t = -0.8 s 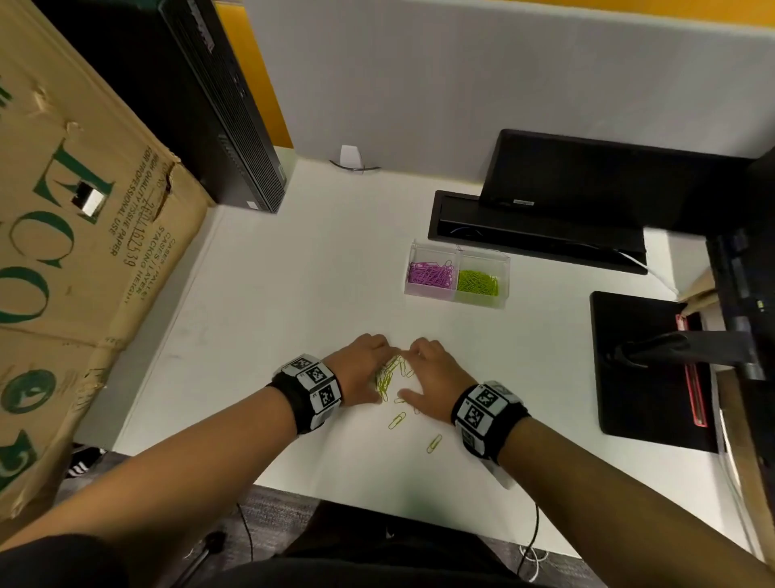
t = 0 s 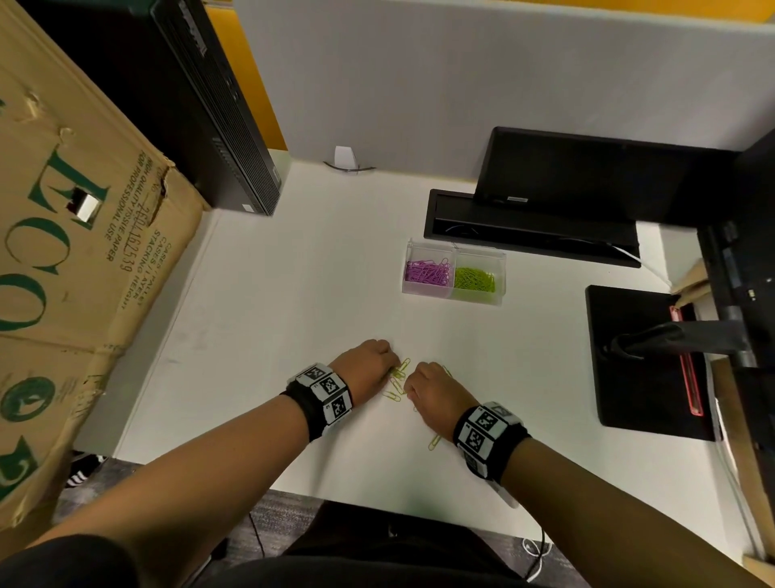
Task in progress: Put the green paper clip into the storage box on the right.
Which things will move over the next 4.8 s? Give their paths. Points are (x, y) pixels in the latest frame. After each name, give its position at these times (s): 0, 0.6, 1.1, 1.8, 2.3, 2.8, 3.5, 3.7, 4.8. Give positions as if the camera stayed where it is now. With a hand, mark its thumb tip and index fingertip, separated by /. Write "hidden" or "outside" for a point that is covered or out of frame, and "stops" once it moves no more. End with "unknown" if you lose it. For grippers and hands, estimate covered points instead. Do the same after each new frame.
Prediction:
green paper clip: (419, 405) (419, 405) (419, 405) (434, 385) hidden hidden hidden hidden hidden
green paper clip: hidden hidden (404, 365) (404, 365) hidden hidden (362, 341) hidden hidden
left hand: (387, 367)/(397, 358) (393, 357)/(396, 349) (448, 269)/(452, 267) (445, 316)/(454, 304) (396, 392)/(402, 367) (394, 374)/(395, 364) (354, 336)/(374, 334) (353, 332)/(363, 343) (374, 374)/(369, 371)
right hand: (424, 425)/(416, 412) (459, 326)/(450, 322) (483, 298)/(477, 302) (423, 393)/(419, 380) (423, 389)/(423, 385) (446, 367)/(434, 363) (433, 446)/(436, 442) (432, 443)/(437, 444) (493, 263)/(477, 263)

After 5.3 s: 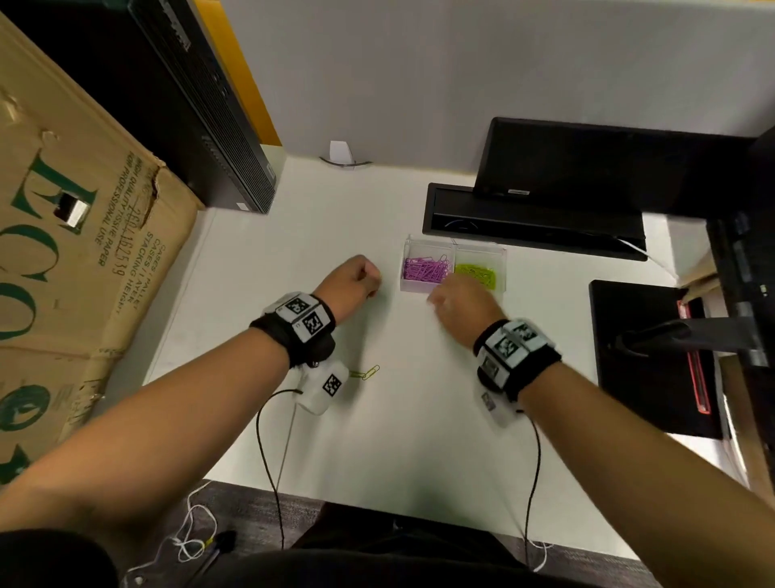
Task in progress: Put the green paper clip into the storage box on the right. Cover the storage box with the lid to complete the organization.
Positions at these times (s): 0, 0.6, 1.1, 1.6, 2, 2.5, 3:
green paper clip: (372, 371) (410, 382) hidden hidden hidden hidden hidden
left hand: (374, 278)/(375, 282) (469, 264)/(482, 273) (441, 280)/(455, 275) (354, 378)/(351, 377) (348, 377)/(369, 359) (481, 263)/(488, 259) (389, 234)/(390, 237)
right hand: (446, 295)/(436, 301) (417, 387)/(417, 385) (472, 338)/(466, 347) (494, 267)/(489, 277) (488, 270)/(486, 285) (525, 268)/(511, 261) (506, 242)/(501, 258)

